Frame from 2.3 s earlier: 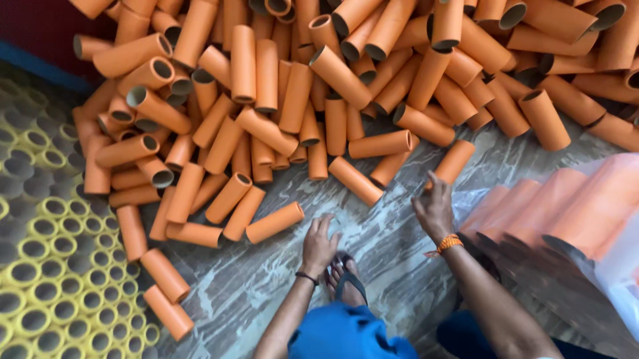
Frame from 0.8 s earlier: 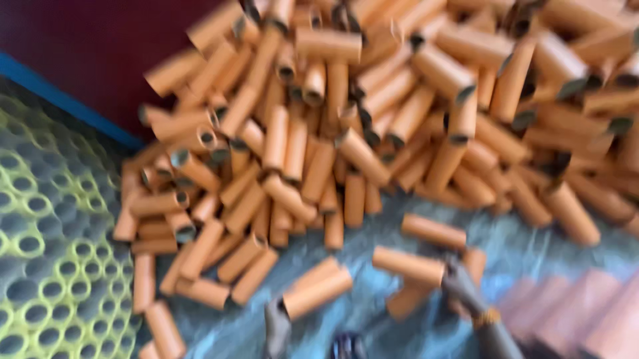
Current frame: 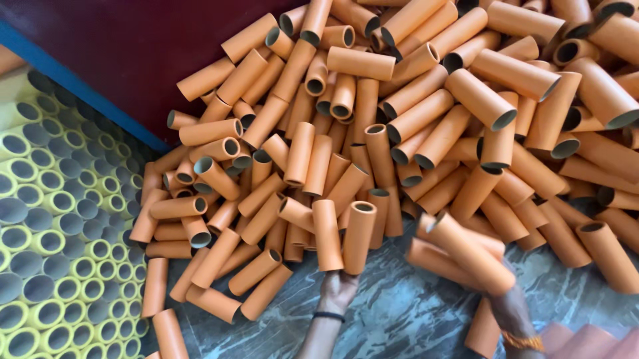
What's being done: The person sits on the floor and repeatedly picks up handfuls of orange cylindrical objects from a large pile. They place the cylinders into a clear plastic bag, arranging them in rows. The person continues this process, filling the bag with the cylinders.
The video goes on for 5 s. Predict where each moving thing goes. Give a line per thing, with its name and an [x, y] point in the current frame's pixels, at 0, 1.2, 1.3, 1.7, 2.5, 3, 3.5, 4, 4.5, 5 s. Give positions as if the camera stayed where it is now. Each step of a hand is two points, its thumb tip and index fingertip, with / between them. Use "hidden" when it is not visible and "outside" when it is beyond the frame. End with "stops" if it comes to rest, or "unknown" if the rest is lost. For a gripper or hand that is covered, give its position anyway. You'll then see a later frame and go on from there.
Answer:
bunch of orange tubes: [342, 235] [311, 287] [307, 297] [339, 261] [350, 302] [322, 223] [305, 290] [325, 310] [330, 311] [333, 306]
bunch of orange tubes: [459, 254] [403, 225] [398, 221] [446, 269] [515, 173] [435, 127] [427, 169] [438, 317] [518, 293] [481, 293]
left hand: [332, 249]/[339, 242] [297, 299]/[293, 288] [288, 317]/[288, 307] [326, 287]/[330, 280] [327, 321]/[327, 305] [305, 245]/[303, 233] [311, 307]/[313, 292] [336, 316]/[343, 304] [343, 314]/[349, 307] [344, 313]/[353, 305]
right hand: [471, 268]/[477, 249] [426, 233]/[410, 228] [425, 234]/[410, 227] [464, 293]/[462, 276] [466, 206]/[496, 196] [422, 162]/[454, 146] [446, 214]/[451, 198] [468, 336]/[473, 315] [500, 331]/[520, 317] [464, 333]/[483, 317]

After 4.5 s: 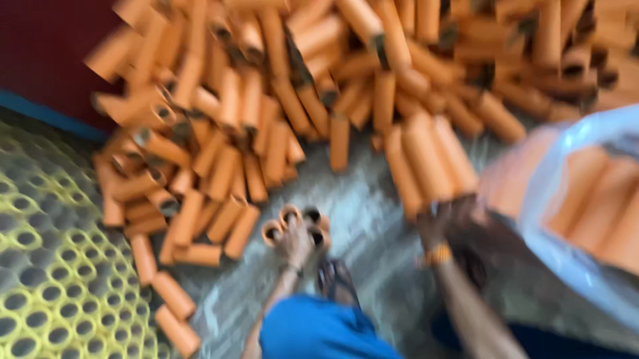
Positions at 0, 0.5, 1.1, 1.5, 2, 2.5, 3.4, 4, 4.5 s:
clear plastic bag of orange tubes: [569, 209] [569, 209] [569, 209] [569, 209] [569, 209] [569, 209] [569, 209] outside outside
bunch of orange tubes: [296, 229] [294, 228] [294, 226] [295, 228] [332, 202] outside outside stops
bunch of orange tubes: [429, 165] [410, 178] [394, 174] [394, 224] [404, 238] outside outside stops
left hand: [308, 229]/[311, 222] [307, 227]/[313, 219] [305, 226]/[313, 219] [305, 224]/[312, 215] [301, 202]/[305, 198] outside [595, 80]/[536, 114] outside/[625, 92] [562, 111]/[550, 124]
right hand: [421, 196]/[432, 181] [403, 211]/[413, 194] [408, 197]/[402, 182] [390, 234]/[383, 232] [448, 247]/[439, 227] outside outside outside outside

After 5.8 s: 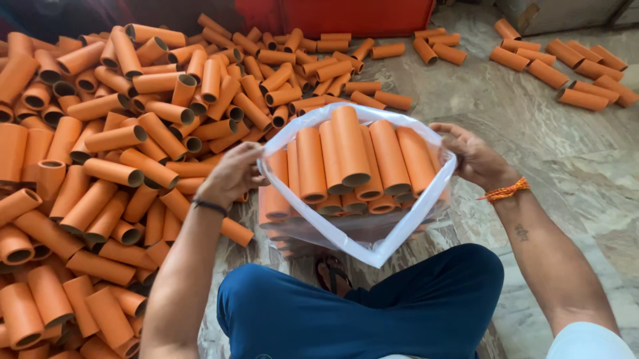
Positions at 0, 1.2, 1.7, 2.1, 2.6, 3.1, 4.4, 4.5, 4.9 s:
clear plastic bag of orange tubes: [354, 189] [337, 179] [244, 244] stops
loose heap of orange tubes: hidden hidden [116, 185] [116, 185] [137, 196] [196, 255] [221, 289] stops
bunch of orange tubes: hidden hidden hidden hidden hidden hidden [318, 356] [322, 346] [259, 351]
bunch of orange tubes: hidden hidden hidden hidden hidden hidden [270, 259] [268, 260] [236, 267]
left hand: [253, 153]/[258, 152] [203, 177]/[203, 172] [168, 313]/[153, 309] [89, 214]/[23, 204] [98, 207]/[78, 204] [176, 282]/[156, 271] [304, 346]/[309, 333] [303, 341]/[308, 330] outside/[259, 340]
right hand: [452, 136]/[438, 126] [291, 148]/[284, 132] [185, 238]/[173, 217] [122, 158]/[118, 124] [115, 147]/[133, 137] [156, 241]/[164, 218] [290, 276]/[274, 267] [290, 271]/[276, 258] [248, 253]/[246, 255]

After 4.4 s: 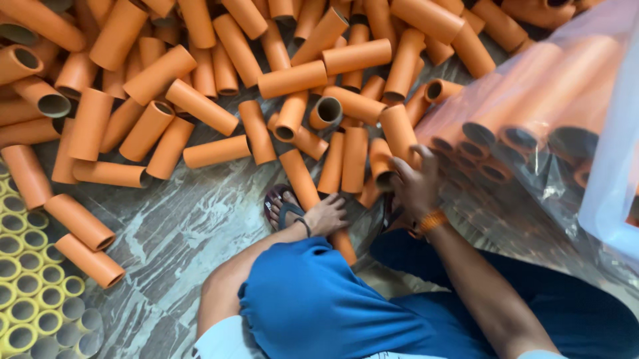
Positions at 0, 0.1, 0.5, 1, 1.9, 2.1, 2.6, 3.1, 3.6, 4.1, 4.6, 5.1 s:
bunch of orange tubes: [341, 244] [350, 242] [314, 205] [269, 142] [199, 168] [226, 164] [237, 185] [242, 188] [330, 186] [260, 108] [239, 148] [569, 105]
bunch of orange tubes: [394, 145] [399, 148] [357, 118] [368, 163] [371, 108] [325, 132] [313, 133] [325, 136] [347, 121] [346, 124] [333, 133] outside
left hand: [337, 227]/[349, 223] [339, 223]/[349, 219] [314, 237]/[319, 196] [270, 166]/[284, 156] [162, 170]/[166, 163] [194, 172]/[197, 165] [227, 206]/[230, 198] [241, 203]/[240, 193] [290, 184]/[299, 172] [238, 131]/[241, 123] [256, 144]/[257, 145] [453, 169]/[480, 134]
right hand: [393, 177]/[392, 157] [405, 178]/[411, 155] [384, 119]/[373, 115] [394, 162]/[382, 149] [380, 140]/[381, 124] [339, 163]/[335, 148] [316, 151]/[322, 138] [335, 149]/[344, 136] [363, 137]/[356, 118] [363, 139]/[363, 129] [328, 149]/[319, 144] outside

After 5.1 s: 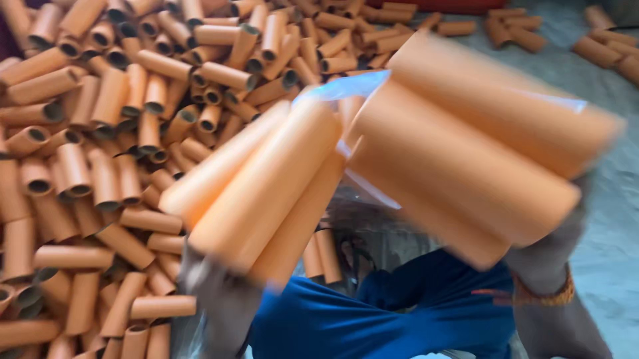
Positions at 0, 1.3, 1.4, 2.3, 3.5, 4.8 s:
clear plastic bag of orange tubes: [364, 170] [395, 161] [401, 151] [411, 147] [405, 144] [337, 181]
bunch of orange tubes: [265, 189] [357, 103] stops
bunch of orange tubes: [479, 150] [450, 112] stops
left hand: [259, 240]/[247, 222] [325, 61]/[326, 82] [333, 64]/[323, 69] [292, 112]/[292, 99] [535, 149]/[545, 137] [542, 157]/[555, 112]
right hand: [486, 202]/[493, 180] [501, 91]/[506, 84] [519, 55]/[524, 55] [575, 116]/[588, 98] [610, 109]/[605, 103] [609, 137]/outside

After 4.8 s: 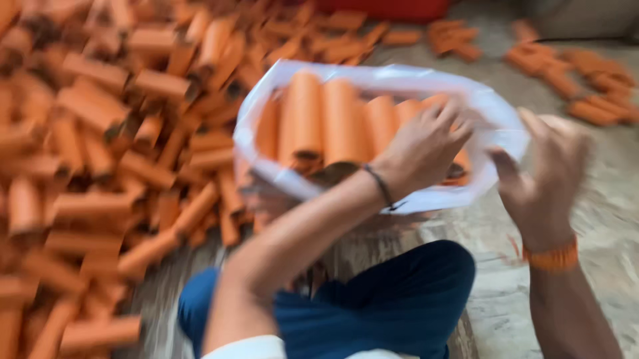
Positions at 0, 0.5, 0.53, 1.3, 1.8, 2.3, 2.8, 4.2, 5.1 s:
bunch of orange tubes: hidden [91, 335] [91, 335] outside [221, 334] [206, 317] [157, 332] [150, 275] [147, 355]
bunch of orange tubes: [270, 262] [270, 262] [270, 262] [254, 280] [241, 184] [202, 214] [215, 199] [190, 237] [211, 280]
left hand: [453, 170]/[461, 128] [197, 303]/[187, 293] [203, 311]/[193, 297] outside [215, 355]/[206, 345] [189, 339]/[170, 322] [140, 356]/[150, 341] [156, 293]/[163, 283] [157, 358]/[159, 343]
right hand: [494, 156]/[523, 129] [285, 303]/[268, 268] [286, 305]/[267, 271] [280, 287]/[270, 265] [257, 198]/[248, 202] [216, 201]/[214, 198] [233, 207]/[230, 204] [212, 262]/[212, 245] [224, 289]/[216, 291]

